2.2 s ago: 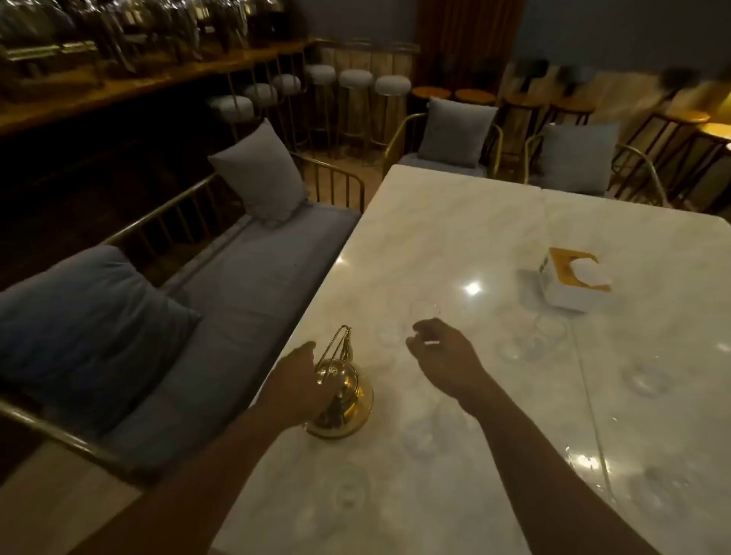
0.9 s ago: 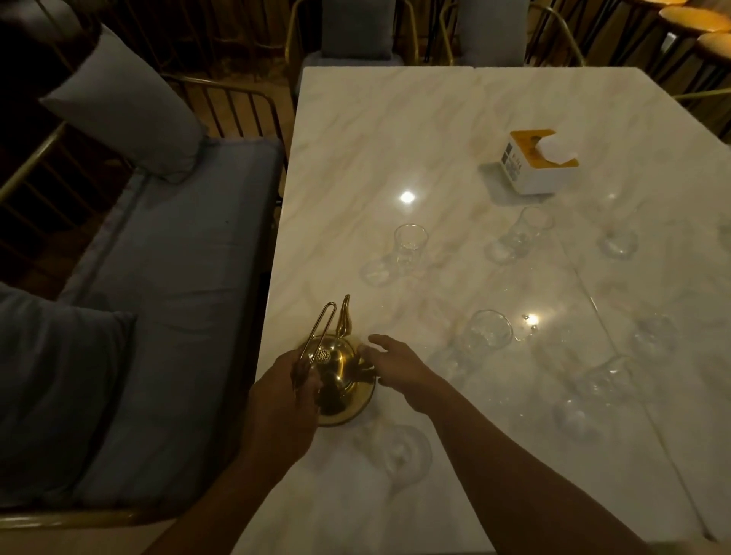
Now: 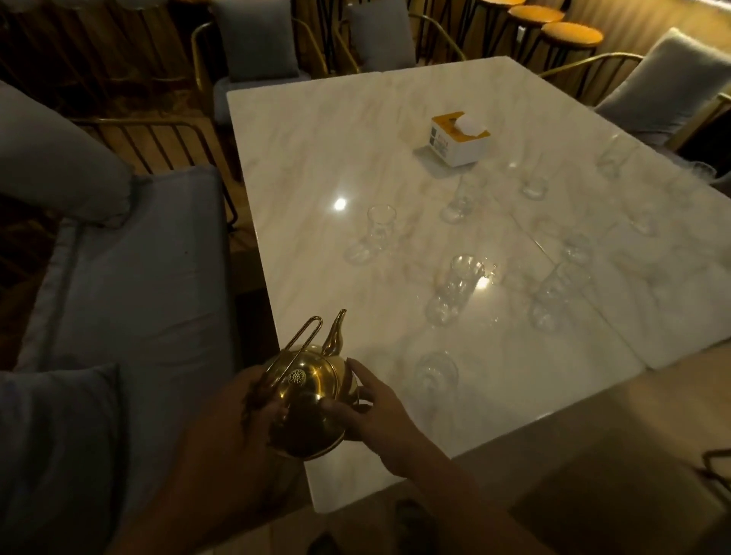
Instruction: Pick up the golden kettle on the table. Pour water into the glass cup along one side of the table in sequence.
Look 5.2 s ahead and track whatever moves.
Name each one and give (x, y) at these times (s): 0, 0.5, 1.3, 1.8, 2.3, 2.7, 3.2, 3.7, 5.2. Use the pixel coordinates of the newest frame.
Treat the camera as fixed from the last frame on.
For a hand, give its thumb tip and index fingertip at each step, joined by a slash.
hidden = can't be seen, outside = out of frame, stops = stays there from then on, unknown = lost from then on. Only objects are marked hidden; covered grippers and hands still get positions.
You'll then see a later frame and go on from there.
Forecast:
golden kettle: (304, 400) (333, 474) (375, 478) (374, 480) (370, 481) (370, 479) (369, 476) (370, 477) (348, 407)
left hand: (278, 410)/(282, 383) (308, 461)/(321, 440) (373, 444)/(375, 419) (383, 425)/(385, 393) (389, 419)/(387, 383) (388, 418)/(387, 384) (388, 418)/(387, 384) (391, 415)/(390, 382) (337, 365)/(347, 342)
right hand: (322, 404)/(337, 358) (345, 468)/(375, 426) (390, 478)/(407, 434) (390, 475)/(408, 438) (388, 473)/(400, 443) (392, 469)/(404, 449) (392, 466)/(404, 437) (394, 466)/(404, 446) (362, 403)/(393, 372)

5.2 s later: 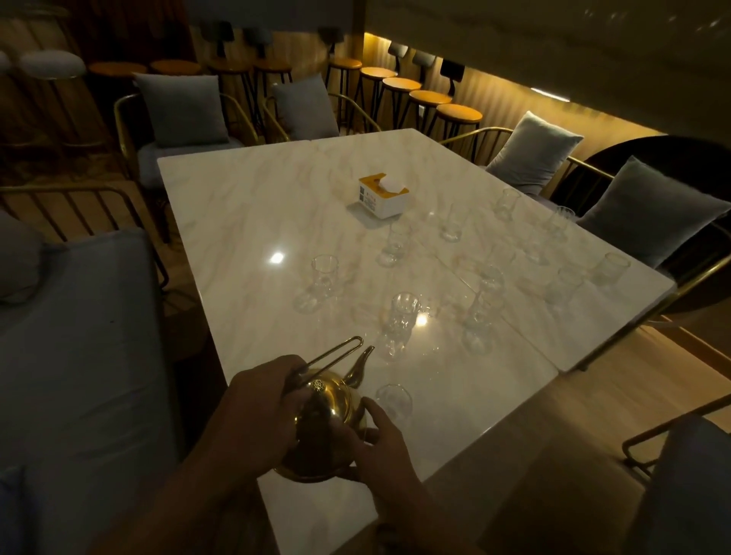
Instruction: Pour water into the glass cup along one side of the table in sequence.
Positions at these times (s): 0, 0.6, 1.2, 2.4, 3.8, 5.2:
golden kettle: (320, 426) (361, 311) (378, 301) (376, 309) (370, 314) (372, 296)
left hand: (307, 386)/(314, 364) (350, 278)/(354, 266) (377, 264)/(375, 255) (384, 267)/(380, 257) (382, 267)/(378, 260) (359, 270)/(360, 260)
right hand: (330, 425)/(353, 394) (365, 315)/(380, 304) (382, 304)/(392, 298) (386, 309)/(393, 310) (382, 313)/(384, 317) (378, 301)/(388, 292)

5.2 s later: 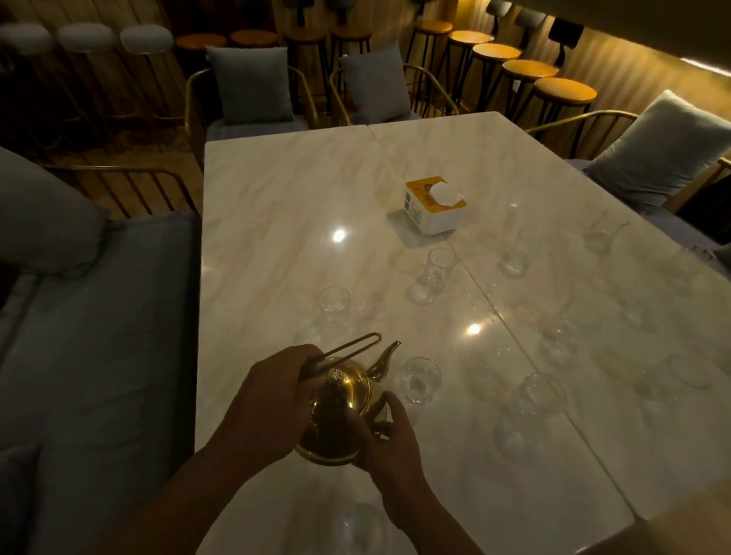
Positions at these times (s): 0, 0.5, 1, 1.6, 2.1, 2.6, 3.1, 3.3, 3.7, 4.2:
golden kettle: (338, 409) (289, 364) (286, 358) (290, 349) (290, 347) (289, 351) stops
left hand: (321, 372)/(327, 355) (264, 325)/(262, 303) (276, 302)/(270, 293) (291, 287)/(282, 274) (290, 287)/(281, 273) (291, 289)/(280, 277) (290, 290)/(280, 277) (290, 289)/(281, 276) (292, 288)/(281, 275) (287, 295)/(276, 281)
right hand: (349, 413)/(372, 391) (295, 358)/(308, 340) (298, 349)/(309, 341) (305, 336)/(316, 339) (305, 336)/(315, 339) (303, 338)/(314, 342) (304, 339)/(313, 342) (304, 339)/(313, 342) (307, 340)/(313, 342) (307, 341)/(319, 338)

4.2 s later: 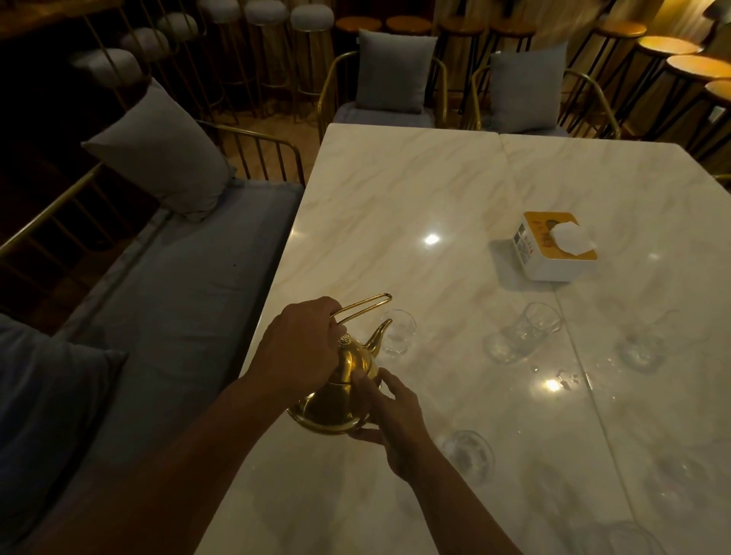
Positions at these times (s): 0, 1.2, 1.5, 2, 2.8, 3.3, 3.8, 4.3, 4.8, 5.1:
golden kettle: (333, 385) (480, 387) (538, 381) (556, 379) (563, 379) (561, 380) (562, 380) stops
left hand: (344, 323)/(340, 301) (484, 334)/(477, 304) (552, 327)/(539, 308) (580, 321)/(567, 310) (583, 312)/(567, 291) (583, 311)/(563, 292) (586, 313)/(566, 293) (592, 311)/(571, 294) stops
right hand: (353, 374)/(370, 367) (493, 383)/(503, 355) (542, 374)/(543, 357) (563, 369)/(547, 360) (574, 363)/(559, 373) (572, 363)/(555, 372) (576, 364)/(554, 373) (587, 365)/(552, 371) (583, 366)/(551, 370) (579, 369)/(550, 371)

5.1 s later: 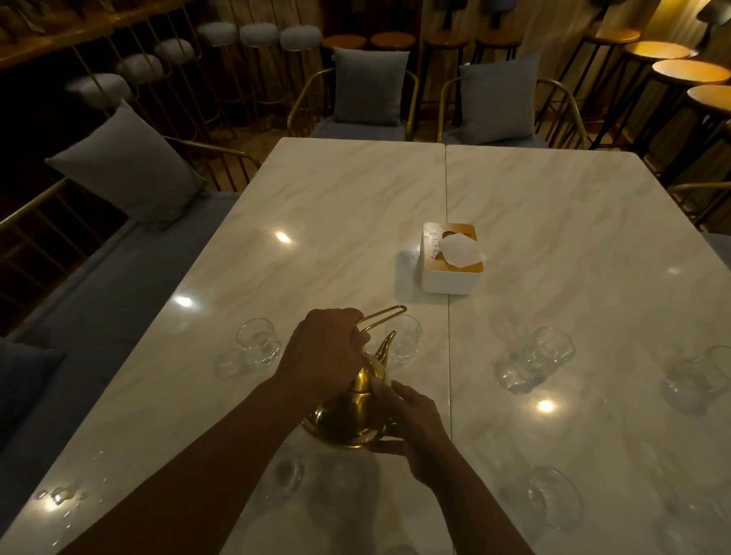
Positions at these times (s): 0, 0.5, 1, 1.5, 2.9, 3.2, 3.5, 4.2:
golden kettle: (348, 398) (359, 390) (332, 462) outside outside outside outside outside
left hand: (368, 326)/(360, 306) (347, 343)/(345, 317) (309, 416)/(311, 375) outside outside outside outside outside
right hand: (371, 383)/(372, 385) (373, 385)/(388, 367) (349, 458)/(391, 408) outside outside outside outside outside

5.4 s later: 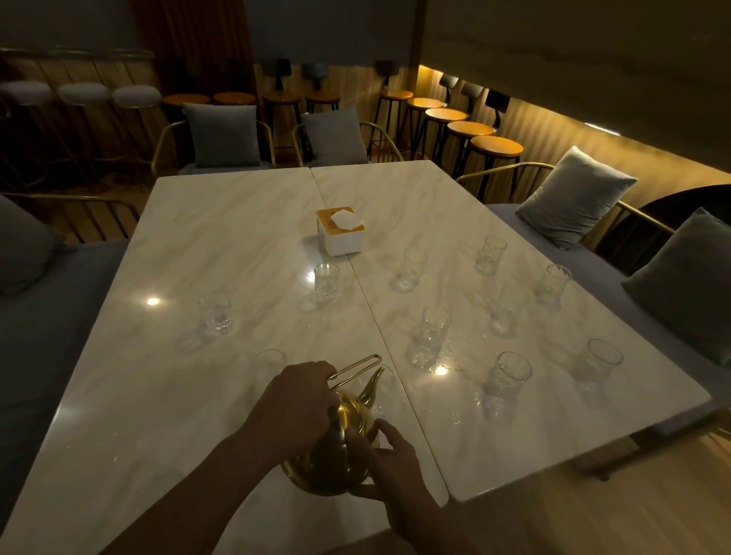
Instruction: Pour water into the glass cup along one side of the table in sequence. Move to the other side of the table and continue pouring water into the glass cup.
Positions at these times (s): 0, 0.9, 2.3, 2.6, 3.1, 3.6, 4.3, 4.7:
golden kettle: (329, 441) (470, 425) (526, 420) (526, 420) (523, 420) (522, 420) (520, 401) (482, 361)
left hand: (337, 388)/(337, 363) (494, 367)/(487, 344) (557, 345)/(543, 331) (555, 346)/(541, 331) (554, 343)/(539, 331) (550, 348)/(537, 335) (524, 350)/(516, 335) (490, 303)/(480, 286)
right hand: (345, 434)/(370, 415) (484, 421)/(490, 412) (536, 402)/(511, 415) (535, 404)/(511, 416) (535, 404)/(509, 415) (534, 403)/(512, 411) (522, 393)/(518, 381) (490, 355)/(484, 347)

